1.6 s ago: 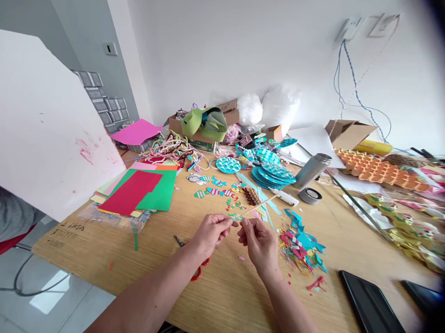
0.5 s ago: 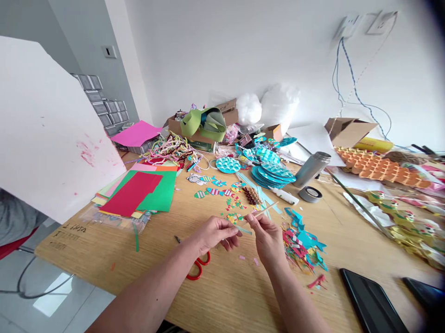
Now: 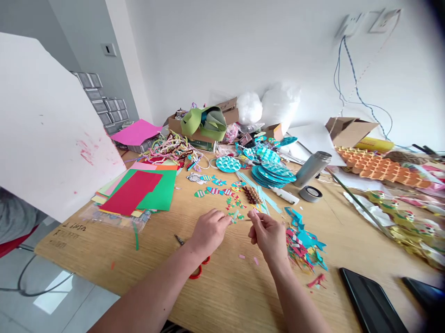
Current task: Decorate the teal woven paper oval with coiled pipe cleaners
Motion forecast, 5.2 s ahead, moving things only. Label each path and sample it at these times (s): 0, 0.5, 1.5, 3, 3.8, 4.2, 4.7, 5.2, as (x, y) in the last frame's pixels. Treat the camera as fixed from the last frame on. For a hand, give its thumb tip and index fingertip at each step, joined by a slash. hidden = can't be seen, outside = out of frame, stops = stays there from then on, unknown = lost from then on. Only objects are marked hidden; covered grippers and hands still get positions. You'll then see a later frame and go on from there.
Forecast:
left hand: (229, 222)/(232, 223) (234, 230)/(236, 233) (234, 221)/(234, 231) (235, 223)/(236, 230) (233, 219)/(235, 220) (236, 221)/(234, 227) stops
right hand: (249, 212)/(247, 221) (239, 219)/(241, 228) (236, 224)/(233, 229) (240, 220)/(237, 223) (241, 217)/(239, 222) (239, 220)/(238, 225) stops

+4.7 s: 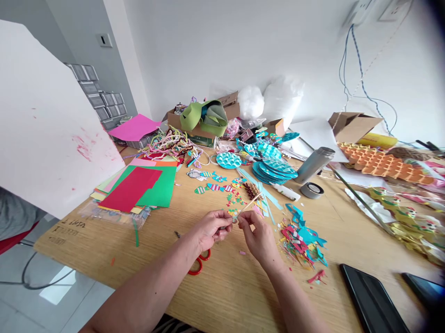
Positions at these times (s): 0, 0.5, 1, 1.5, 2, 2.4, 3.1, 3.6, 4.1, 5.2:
thin wooden skewer: (240, 214) (240, 213) (241, 214) (241, 214) (240, 214) (242, 215) (242, 215) (241, 220) (241, 218) (268, 215)
light blue paper strip coil: (232, 222) (231, 223) (234, 221) (231, 226) (235, 219) (236, 220) (236, 220) (231, 233) stops
left hand: (237, 220)/(232, 223) (236, 221)/(233, 224) (240, 220)/(232, 225) (238, 222)/(233, 225) (240, 219)/(232, 225) (242, 220)/(235, 228) (241, 218)/(236, 227) (241, 223)/(237, 226) (242, 224)/(237, 226) (243, 226)/(245, 236)
right hand: (241, 218)/(239, 222) (240, 219)/(238, 223) (239, 216)/(238, 222) (241, 216)/(238, 222) (240, 214)/(236, 223) (238, 215)/(237, 227) (239, 215)/(238, 225) (244, 214)/(242, 223) (243, 216)/(240, 223) (278, 205)/(273, 211)

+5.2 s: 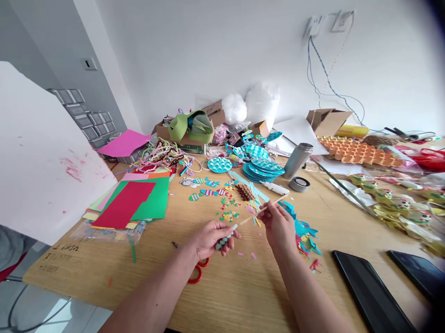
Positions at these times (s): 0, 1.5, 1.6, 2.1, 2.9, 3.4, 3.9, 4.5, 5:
thin wooden skewer: (259, 213) (255, 266) stops
light blue paper strip coil: (226, 238) (222, 226) (220, 221) (227, 225) (237, 216) (238, 216) (239, 218) stops
left hand: (235, 227)/(239, 237) (227, 217)/(227, 219) (223, 212)/(223, 214) (228, 217)/(231, 216) (235, 225)/(232, 219) (235, 223)/(234, 220) (233, 228)/(234, 227) (234, 229)/(233, 228) (235, 231)/(233, 230)
right hand: (266, 202)/(263, 209) (232, 215)/(233, 224) (230, 216)/(232, 225) (227, 224)/(227, 230) (240, 213)/(239, 217) (240, 213)/(241, 217) (239, 213)/(240, 218) (245, 211)/(240, 214) (244, 210)/(246, 222)

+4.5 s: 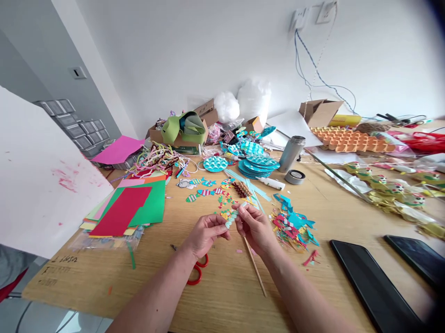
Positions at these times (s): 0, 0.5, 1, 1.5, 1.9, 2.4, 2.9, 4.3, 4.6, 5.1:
light blue paper strip coil: (234, 216) (236, 218) (235, 217) (235, 217) (235, 217) (235, 218) (236, 220) (227, 226) (225, 232) (223, 238)
left hand: (229, 227)/(228, 227) (230, 230)/(229, 229) (231, 227)/(228, 227) (230, 226)/(232, 223) (231, 225)/(232, 223) (234, 227)/(234, 229) (236, 230)/(234, 238) (231, 224)/(230, 225) stops
right hand: (239, 209)/(235, 211) (238, 207)/(241, 219) (242, 204)/(244, 217) (241, 204)/(243, 216) (239, 206)/(243, 217) (235, 210)/(238, 220) (234, 210)/(239, 220) (233, 210)/(234, 220) (230, 214)/(232, 220) (228, 215)/(232, 223)

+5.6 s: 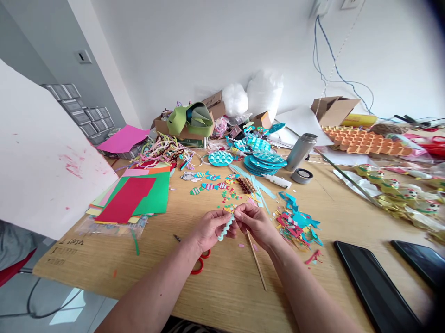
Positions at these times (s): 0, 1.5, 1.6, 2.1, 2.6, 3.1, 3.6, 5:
light blue paper strip coil: (226, 228) (226, 232) (225, 232) (225, 233) (227, 234) (226, 236) (224, 219) (225, 222)
left hand: (232, 216)/(234, 221) (234, 221)/(233, 221) (233, 219)/(233, 220) (235, 219)/(233, 222) (236, 219)/(233, 223) (237, 220)/(235, 224) (225, 207)/(224, 212) (226, 209)/(225, 212)
right hand: (235, 212)/(237, 217) (231, 213)/(237, 223) (234, 211)/(236, 221) (230, 212)/(238, 222) (233, 208)/(238, 222) (230, 211)/(239, 222) (221, 220)/(225, 226) (223, 218)/(224, 226)

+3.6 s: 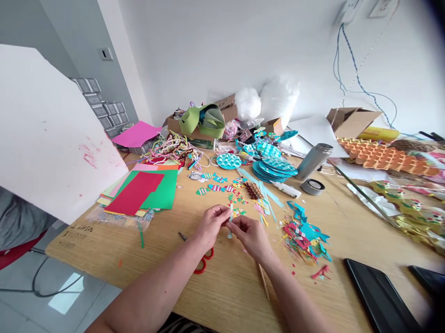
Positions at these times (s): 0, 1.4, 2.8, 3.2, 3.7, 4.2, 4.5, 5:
light blue paper strip coil: (230, 222) (232, 225) (230, 219) (229, 217) (229, 216) (258, 193) (263, 187) (262, 186)
right hand: (228, 222)/(231, 229) (229, 221)/(229, 229) (229, 223)/(230, 232) (227, 223)/(229, 231) (228, 222)/(229, 228) (262, 198)/(260, 204) (266, 190)/(265, 194) (265, 190)/(265, 194)

